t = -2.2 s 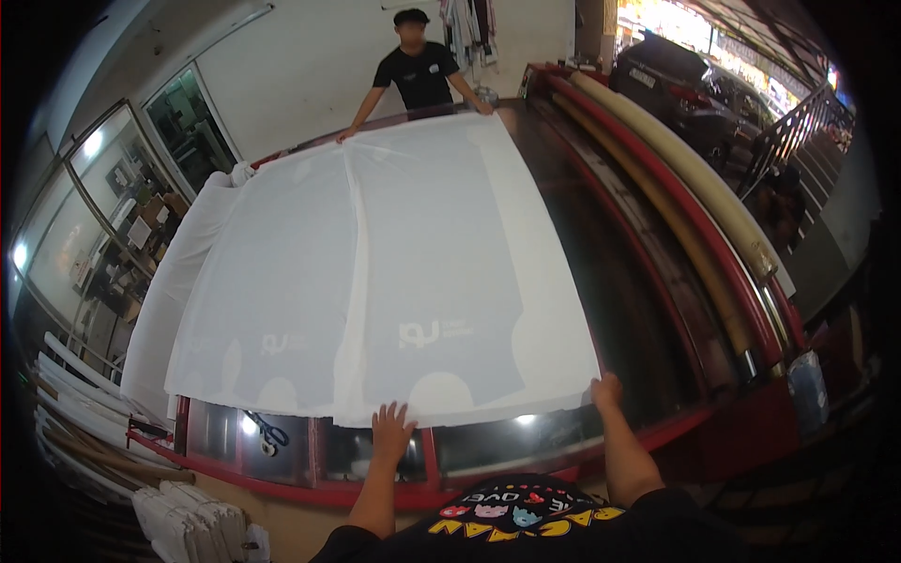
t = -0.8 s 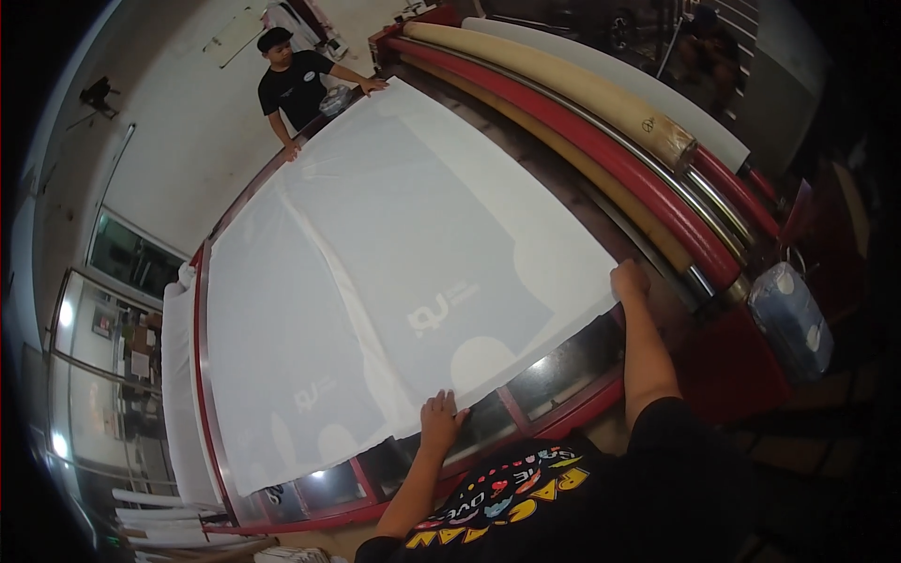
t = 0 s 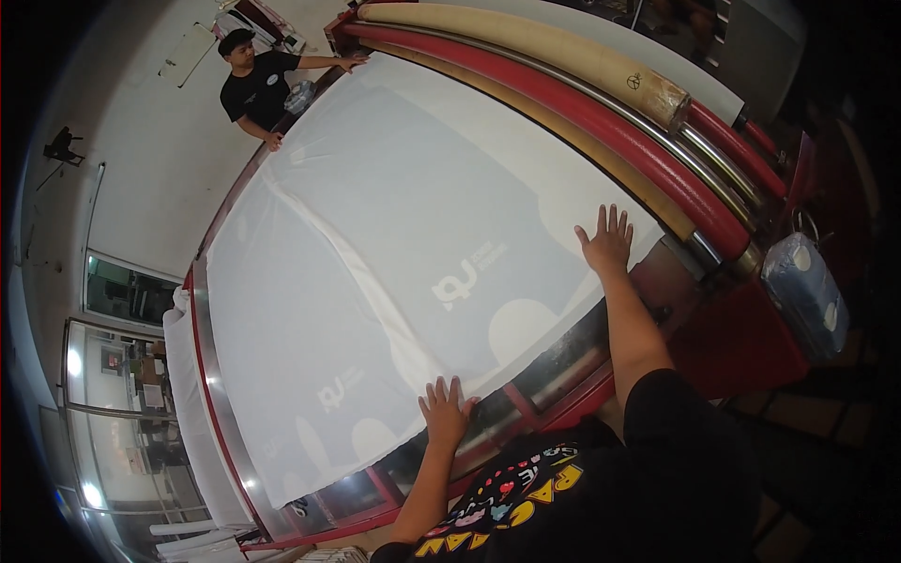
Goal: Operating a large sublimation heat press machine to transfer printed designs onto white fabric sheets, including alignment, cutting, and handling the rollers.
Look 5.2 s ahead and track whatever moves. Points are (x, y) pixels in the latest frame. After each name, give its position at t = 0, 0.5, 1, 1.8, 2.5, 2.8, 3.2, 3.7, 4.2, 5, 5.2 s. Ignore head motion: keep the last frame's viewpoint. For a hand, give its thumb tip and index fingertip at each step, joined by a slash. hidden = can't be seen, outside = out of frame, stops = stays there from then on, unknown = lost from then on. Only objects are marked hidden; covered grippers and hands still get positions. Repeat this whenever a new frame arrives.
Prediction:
long cardboard tube: (542, 35) (542, 35) (542, 35) (542, 35) (542, 35) (542, 35) (542, 35) (542, 35) (542, 35) (506, 28) (485, 32)

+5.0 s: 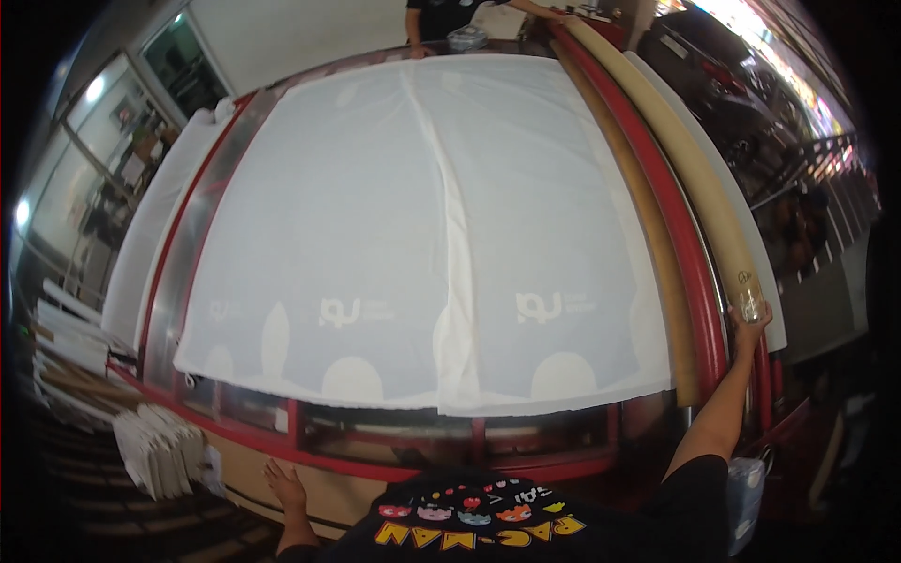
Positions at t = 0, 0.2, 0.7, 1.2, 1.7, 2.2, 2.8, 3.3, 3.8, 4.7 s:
white fabric sheet: (434, 218) (434, 218) (434, 218) (434, 218) (434, 218) (233, 249) (244, 248) (244, 253) (219, 268) (209, 273)
long cardboard tube: (683, 148) (664, 137) (463, 166) (289, 233) (254, 257) (225, 247) (230, 233) (241, 233) (238, 229) (254, 238)
left hand: (291, 466)/(269, 456) (295, 484)/(274, 478) (338, 516)/(331, 511) (259, 506)/(255, 498) (180, 365)/(174, 352) (193, 357)/(189, 342) (198, 351)/(199, 346) (207, 361)/(205, 360) (174, 360)/(173, 360) (168, 352)/(169, 354)
right hand: (733, 307)/(763, 300) (730, 302)/(760, 296) (499, 333)/(544, 320) (295, 368)/(331, 364) (262, 398)/(294, 398) (222, 384)/(250, 389) (216, 359)/(242, 365) (221, 353)/(247, 359) (215, 353)/(241, 359) (230, 361)/(247, 360)

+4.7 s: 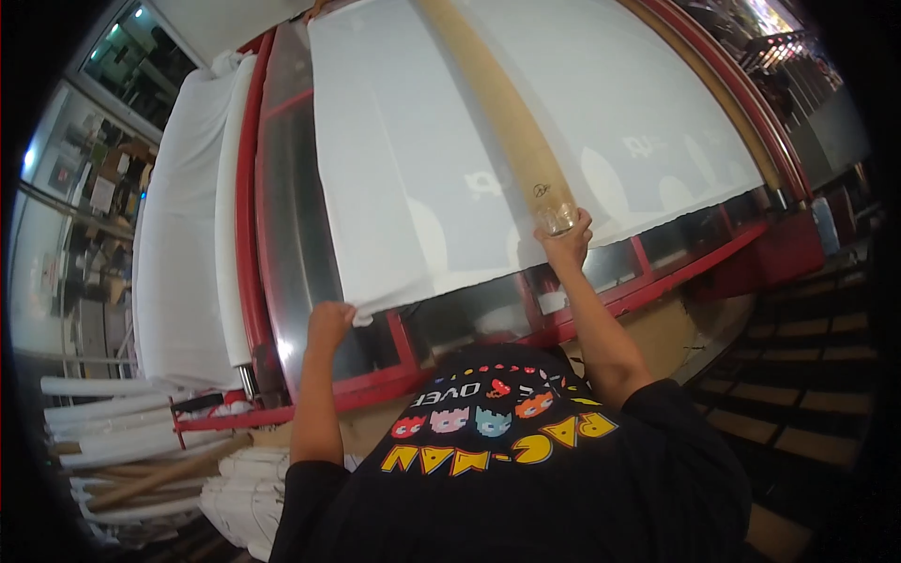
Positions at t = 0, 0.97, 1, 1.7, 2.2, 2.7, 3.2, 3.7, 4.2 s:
white fabric sheet: (500, 120) (523, 125) (525, 123) (547, 114) (526, 110) (535, 97) stops
left hand: (354, 309)/(348, 314) (364, 303)/(357, 299) (367, 303)/(360, 297) (473, 288)/(460, 265) (526, 276)/(523, 270) (532, 292)/(520, 262) (528, 299)/(516, 264) (571, 345)/(552, 326) (629, 423)/(612, 418)
right hand: (539, 233)/(582, 212) (464, 324)/(460, 316) (485, 318)/(483, 312) (585, 246)/(598, 219) (548, 226)/(574, 189) (547, 229)/(575, 192) (636, 236)/(649, 212) (663, 223)/(672, 206) (732, 202)/(745, 179)

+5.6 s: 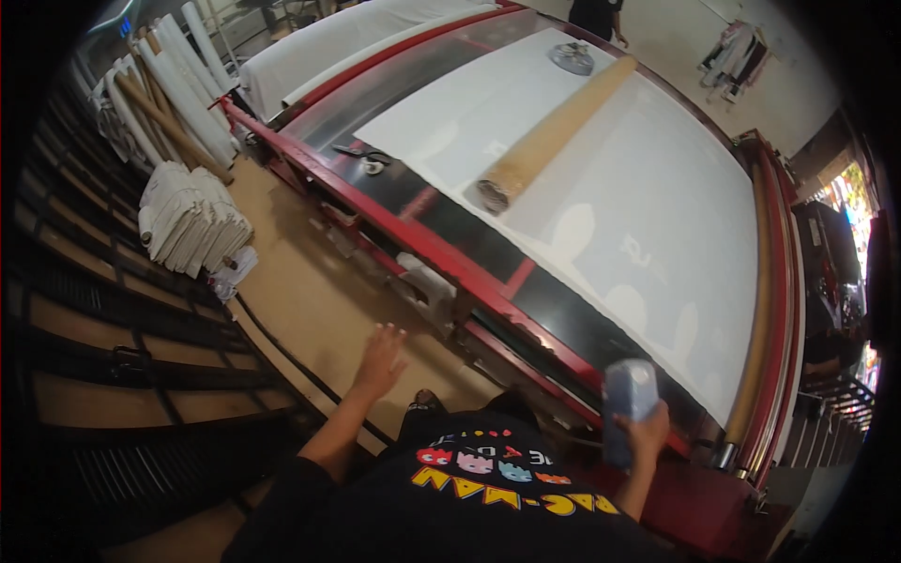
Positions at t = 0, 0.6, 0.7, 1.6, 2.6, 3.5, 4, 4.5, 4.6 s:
blue plastic-wrapped block weight: (629, 411) (469, 135) (476, 132) (495, 169) stops
blue printed transfer paper sheet: hidden hidden hidden (341, 62) (347, 24) (360, 22) (425, 22) (452, 44) (456, 47)
roll of transfer paper: (380, 49) (380, 49) (380, 49) (367, 77) (341, 99) (365, 54) (361, 38) stops
left hand: (411, 364)/(407, 333) (294, 359)/(288, 351) (283, 393)/(279, 391) (282, 100)/(276, 103) (298, 89)/(299, 87) (276, 130)/(280, 124) (312, 115)/(326, 124) (320, 100)/(338, 113) (321, 102)/(338, 114)
right hand: (620, 419)/(653, 402) (458, 127)/(499, 126) (463, 128)/(502, 128) (387, 152)/(409, 135) (312, 75)/(327, 78) (356, 71)/(358, 73) (512, 72)/(513, 75) (701, 209)/(701, 212) (715, 225)/(714, 228)

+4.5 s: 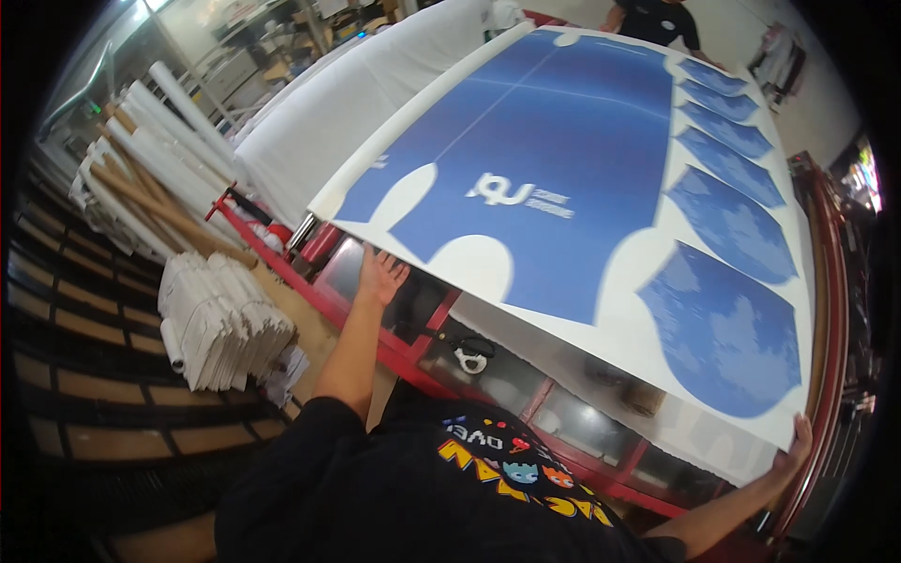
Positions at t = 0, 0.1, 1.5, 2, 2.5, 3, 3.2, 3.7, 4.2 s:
scissors with black and white handles: (463, 349) (463, 349) (461, 343) (456, 354) (380, 280) (395, 260) (411, 238) (444, 195) (478, 154)
blue printed transfer paper sheet: (577, 176) (583, 179) (632, 217) (599, 199) (590, 214) (590, 218) (587, 218) (585, 218) (599, 215)
roll of transfer paper: (408, 113) (407, 116) (397, 136) stops
left hand: (365, 241)/(391, 245) (366, 241)/(391, 245) (450, 289)/(459, 290) (346, 228)/(357, 233) (392, 246)/(393, 257) (394, 256)/(395, 269) (394, 258)/(390, 269) (389, 258)/(384, 271) (388, 267)/(379, 276)
right hand: (799, 418)/(798, 419) (803, 426)/(802, 427) (462, 363)/(463, 351) (453, 385)/(461, 370) (365, 293)/(362, 306) (380, 263)/(376, 279) (398, 238)/(394, 256) (434, 191)/(431, 210) (469, 147)/(469, 163)

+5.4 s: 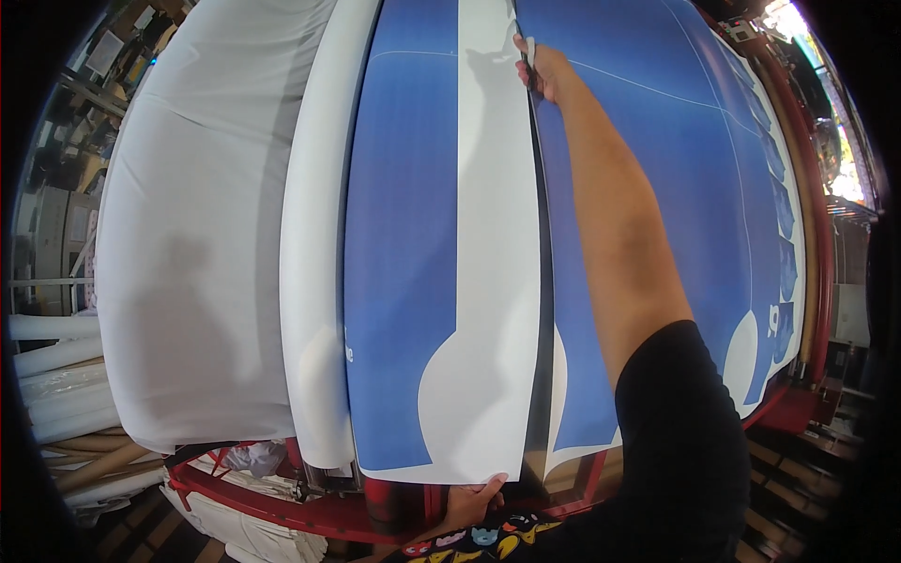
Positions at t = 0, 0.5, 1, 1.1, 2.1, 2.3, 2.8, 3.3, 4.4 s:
scissors with black and white handles: (524, 42) (567, 115) (564, 469) (552, 490) (546, 511) (583, 503) stops
blue printed transfer paper sheet: (676, 211) (688, 188) (688, 188) (688, 188) (700, 212) (709, 213) (658, 138) (629, 105) (719, 145)
roll of transfer paper: (313, 225) (313, 225) (305, 196) (293, 220) (338, 370) stops
left hand: (503, 476)/(504, 482) (498, 468)/(499, 474) (298, 489)/(302, 476) (245, 475)/(244, 466) (546, 390)/(526, 400) (513, 366)/(507, 363) (152, 228)/(167, 218) (249, 346)/(244, 324) (623, 430)/(635, 342)
right hand: (511, 36)/(518, 54) (555, 123)/(560, 154) (555, 489)/(575, 480) (547, 504)/(566, 493) (557, 498)/(565, 485) (628, 475)/(636, 465) (699, 424)/(693, 418) (748, 324)/(732, 335) outside

